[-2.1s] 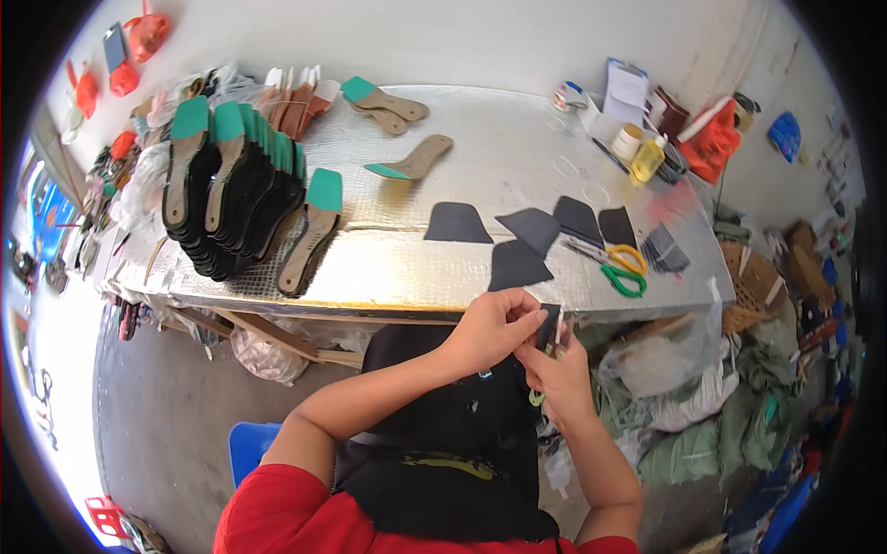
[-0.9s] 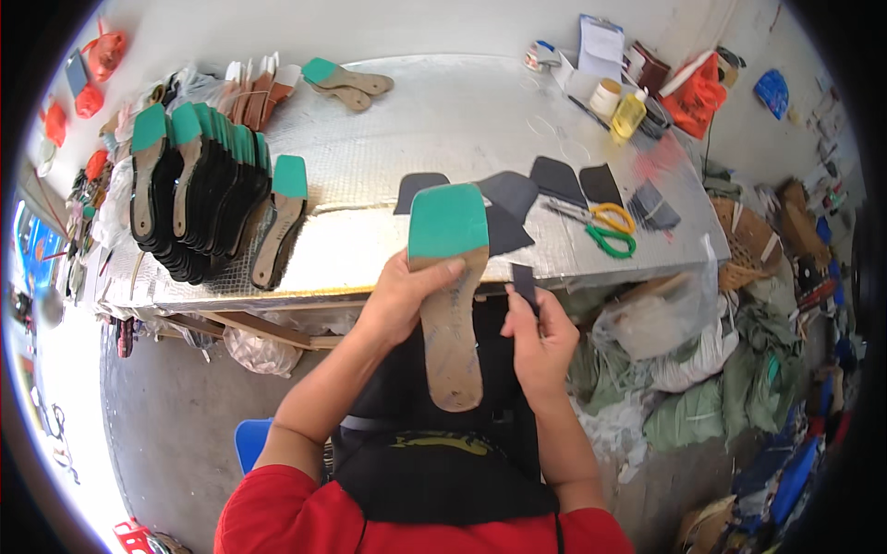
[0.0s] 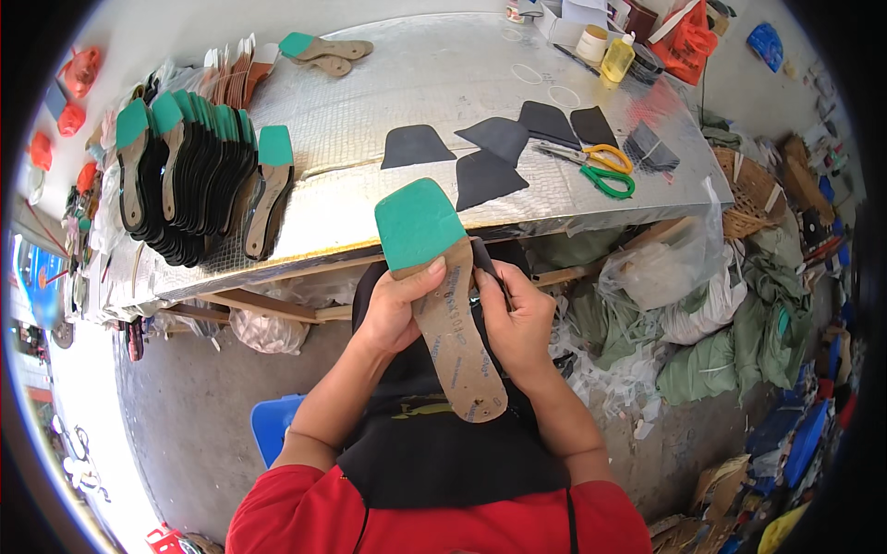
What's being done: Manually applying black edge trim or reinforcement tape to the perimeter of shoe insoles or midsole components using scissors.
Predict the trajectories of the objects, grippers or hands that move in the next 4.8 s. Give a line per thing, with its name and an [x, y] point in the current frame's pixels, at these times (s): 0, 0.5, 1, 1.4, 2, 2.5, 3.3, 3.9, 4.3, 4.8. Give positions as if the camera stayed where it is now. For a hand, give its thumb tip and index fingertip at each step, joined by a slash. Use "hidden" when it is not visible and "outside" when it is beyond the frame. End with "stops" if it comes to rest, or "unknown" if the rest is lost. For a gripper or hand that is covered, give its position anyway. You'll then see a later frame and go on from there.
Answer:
brown insole with green toe: [442, 298] [443, 295] [466, 283] [439, 262] [451, 286] [420, 256] [392, 215] [455, 271] [432, 323] [452, 311]
small light-green thread snips: hidden hidden hidden hidden hidden [483, 313] [434, 368] [476, 335] [505, 310] [507, 311]
black trim strip: [485, 263] [474, 274] [488, 270] [464, 271] [491, 279] [451, 306] [421, 288] [493, 231] [469, 248] [459, 215]
left hand: [439, 263]/[462, 244] [441, 252]/[462, 239] [448, 261]/[465, 241] [445, 260]/[461, 260] [471, 296]/[478, 296] [435, 261]/[443, 256] [400, 203]/[415, 208] [465, 286]/[445, 269] [460, 284]/[464, 288] [463, 246]/[468, 256]
right hand: [483, 277]/[482, 263] [473, 298]/[471, 298] [480, 288]/[472, 300] [463, 311]/[465, 315] [471, 273]/[469, 280] [467, 311]/[463, 317] [433, 361]/[432, 333] [527, 257]/[515, 253] [511, 301]/[505, 283] [469, 292]/[474, 287]

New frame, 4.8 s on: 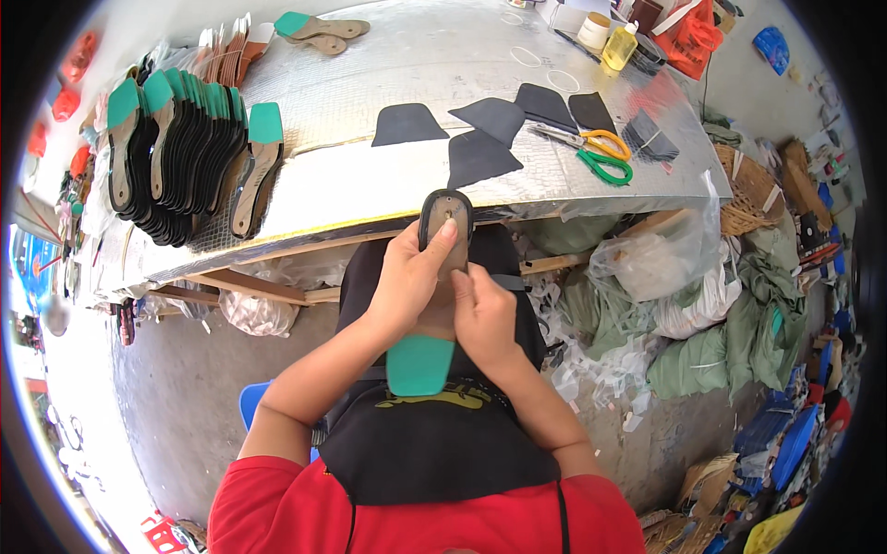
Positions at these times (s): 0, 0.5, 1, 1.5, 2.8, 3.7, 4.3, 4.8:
brown insole with green toe: [435, 291] [419, 277] [378, 280] [302, 315] [300, 334] [375, 327] [369, 335] [359, 315]
small light-green thread snips: [496, 294] [499, 295] [462, 297] [446, 277] [389, 310] [418, 256] hidden hidden
black trim strip: [448, 194] [388, 180] [317, 185] [295, 246] [240, 308] [370, 243] [368, 254] [351, 226]
left hand: [451, 225]/[457, 236] [407, 206]/[431, 220] [370, 221]/[391, 224] [294, 252]/[316, 277] [269, 307]/[306, 316] [412, 313]/[409, 308] [343, 246]/[356, 280] [320, 255]/[354, 284]
right hand: [457, 274]/[462, 269] [476, 292]/[467, 303] [443, 297]/[441, 304] [423, 289]/[414, 289] [365, 286]/[364, 311] [391, 254]/[392, 267] [402, 340]/[410, 350] [397, 323]/[408, 329]

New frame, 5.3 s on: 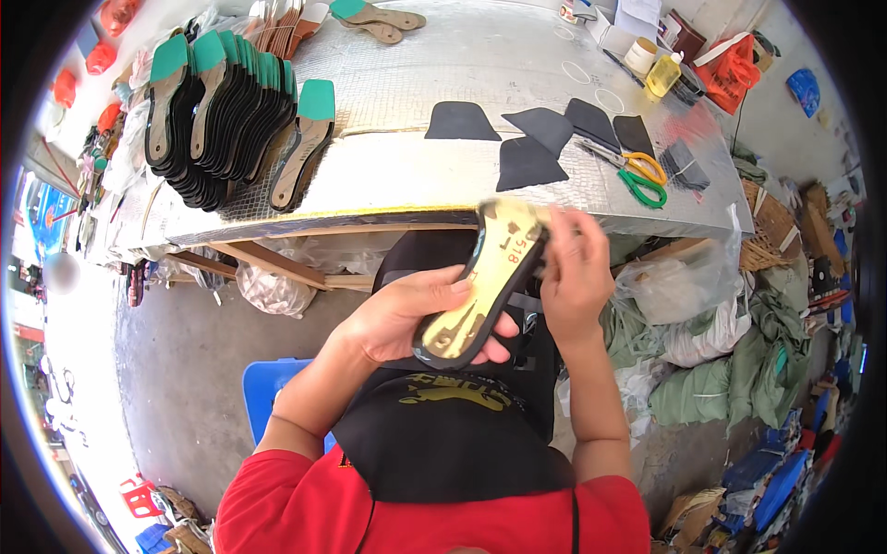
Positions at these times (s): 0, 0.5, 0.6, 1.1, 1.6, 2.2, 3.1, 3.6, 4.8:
brown insole with green toe: [482, 287] [481, 253] [473, 254] [324, 164] [158, 79] [159, 91] [155, 104] stops
small light-green thread snips: hidden [536, 271] [527, 269] [534, 284] hidden hidden [585, 505] hidden [550, 315]
black trim strip: [437, 363] [440, 352] [431, 356] [327, 219] hidden hidden hidden hidden hidden
black trim strip: [524, 302] [524, 302] [524, 302] [524, 302] [524, 302] [524, 302] [463, 287] [425, 274] [525, 293]
left hand: [461, 270]/[498, 283] [457, 272]/[481, 280] [453, 284]/[474, 284] [338, 223]/[331, 227] [170, 95]/[137, 108] [177, 103]/[141, 116] [391, 275]/[390, 265] [398, 281]/[395, 269] [401, 23]/[372, 27]
right hand: [555, 245]/[555, 218] [498, 259]/[504, 261] [504, 251]/[505, 263] [524, 245]/[505, 261] [784, 494]/[688, 544] [765, 506]/[694, 531] [744, 504]/[692, 525] [470, 263]/[445, 233] [534, 285]/[531, 298]

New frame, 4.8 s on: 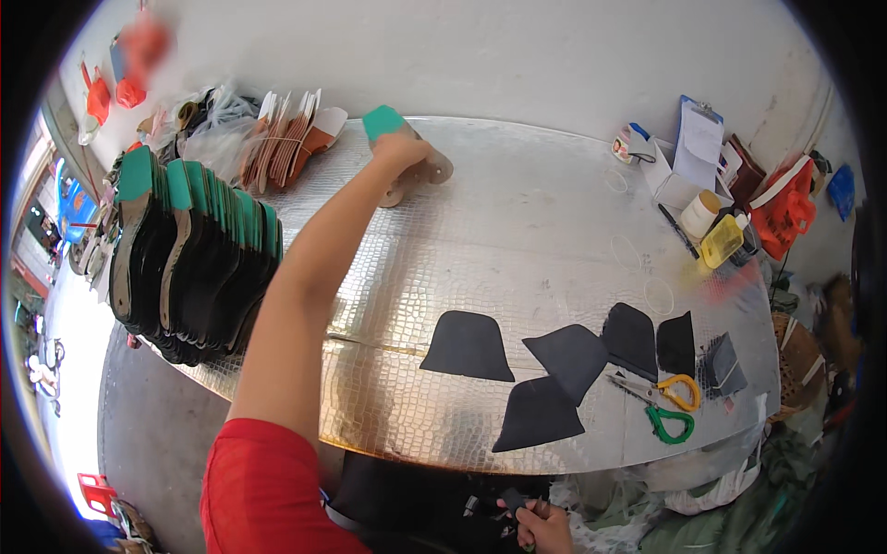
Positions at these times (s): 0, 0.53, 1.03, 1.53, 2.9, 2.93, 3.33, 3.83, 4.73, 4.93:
brown insole with green toe: [409, 144] [420, 193] [387, 197] outside hidden hidden hidden hidden outside outside
brown insole with green toe: [394, 183] [412, 226] [419, 225] stops
brown insole with green toe: hidden [450, 199] [463, 216] stops
small light-green thread snips: [531, 533] [503, 541] [486, 548] hidden hidden hidden hidden hidden [470, 538] outside
black trim strip: [514, 501] [490, 504] [474, 512] [555, 513] [472, 547] [473, 546] [469, 528] outside outside outside
left hand: [429, 155]/[397, 150] [427, 200]/[428, 202] [422, 198]/[437, 184] [460, 424]/[490, 400] [456, 500]/[467, 481] [458, 500]/[466, 479] [452, 510]/[472, 499] [470, 533]/[469, 543] [426, 477]/[441, 484] [412, 469]/[431, 475]
right hand: [523, 503]/[517, 514] [497, 518]/[489, 519] [484, 522]/[475, 522] [547, 516]/[542, 506] [478, 531]/[462, 524] [477, 531]/[460, 526] [466, 523]/[469, 522] [494, 516]/[488, 502] [461, 544]/[459, 527] [437, 550]/[440, 539]

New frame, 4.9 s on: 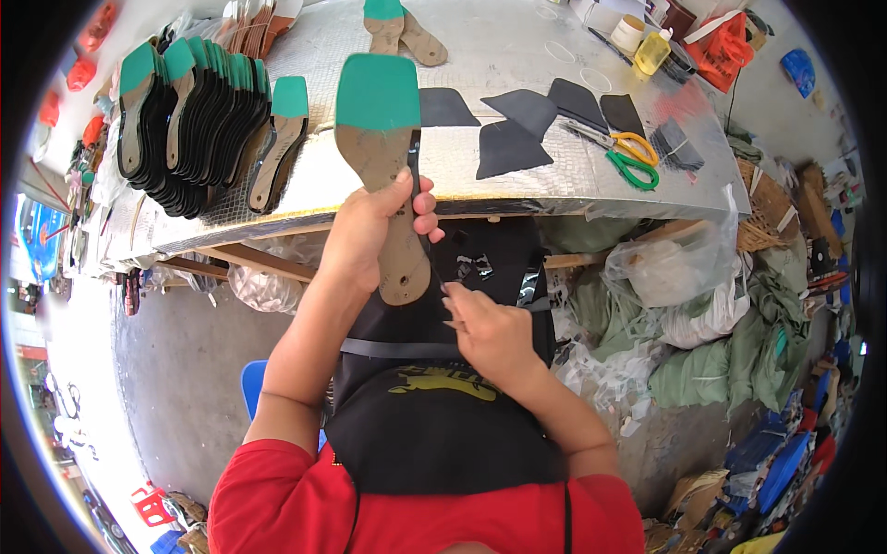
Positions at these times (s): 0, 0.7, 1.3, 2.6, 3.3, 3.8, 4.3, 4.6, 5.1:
brown insole with green toe: [389, 177] [453, 232] [435, 279] [419, 263] [316, 292] [303, 303] [302, 312] [310, 310] [365, 297]
small light-green thread snips: [457, 321] [548, 234] hidden [508, 291] [445, 278] [395, 334] [368, 332] [388, 280] hidden
black trim strip: [427, 249] [508, 205] [485, 201] [392, 161] [290, 220] [236, 262] [242, 280] [236, 251] [321, 213]
left hand: [408, 169]/[426, 184] [450, 245]/[430, 226] [458, 244]/[461, 248] [412, 197]/[430, 224] [289, 235]/[312, 272] [258, 268]/[292, 287] [261, 282]/[292, 298] [274, 272]/[312, 303] [373, 269]/[370, 282]
right hand: [453, 310]/[452, 289] [542, 232]/[528, 234] [470, 268]/[483, 264] [478, 296]/[465, 303] [414, 277]/[397, 279] [380, 287]/[371, 319] [346, 277]/[343, 306] [370, 267]/[373, 292] [398, 302]/[411, 310]

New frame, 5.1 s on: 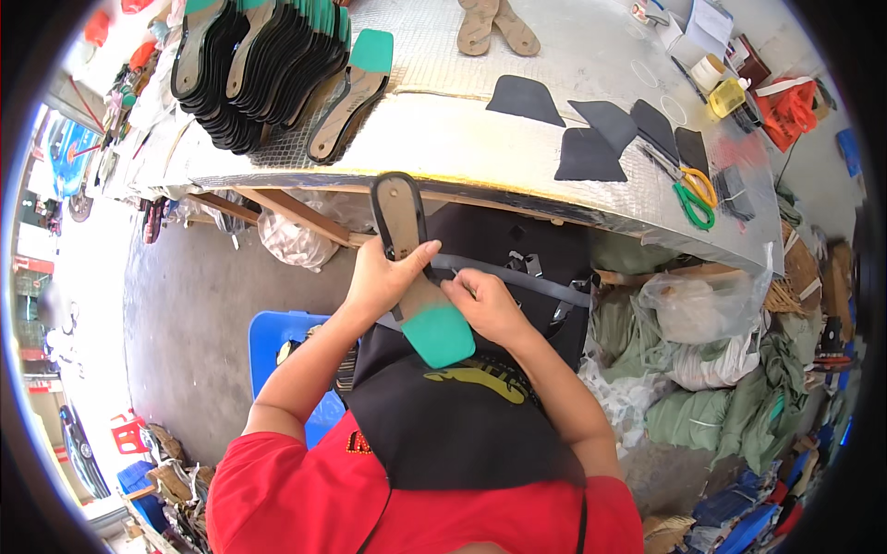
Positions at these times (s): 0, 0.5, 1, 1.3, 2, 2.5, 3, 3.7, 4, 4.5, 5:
brown insole with green toe: [416, 271] [435, 305] [443, 279] [438, 283] [464, 294] [347, 91] [354, 72] stops
brown insole with green toe: [478, 18] [478, 18] [478, 18] [478, 18] [478, 18] [478, 18] [478, 18] [472, 16] outside [528, 172] [515, 224]
small light-green thread snips: hidden hidden hidden hidden hidden [537, 255] [547, 271] [562, 294] [558, 279] hidden hidden
black trim strip: [392, 176] [444, 217] [442, 181] [422, 178] hidden hidden [313, 153] stops
black trim strip: [516, 278] [516, 278] [516, 278] [516, 278] [516, 278] [516, 278] [503, 276] [556, 245] [584, 218] [647, 156] [606, 204]
left hand: [432, 245]/[424, 257] [429, 209]/[451, 225] [416, 173]/[444, 210] [426, 170]/[451, 213] [405, 281]/[417, 249] [363, 107]/[322, 95] [431, 122]/[417, 104] [497, 19]/[472, 19] outside [545, 145]/[556, 159] [528, 190]/[547, 211]
right hand: [447, 283]/[456, 294] [453, 254]/[463, 269] [457, 295]/[460, 293] [457, 285]/[459, 285] [507, 236]/[494, 250] [514, 253]/[503, 259] [443, 260]/[443, 253] [541, 287]/[531, 288] [559, 259]/[547, 258] [595, 204]/[596, 184] [561, 230]/[566, 206]

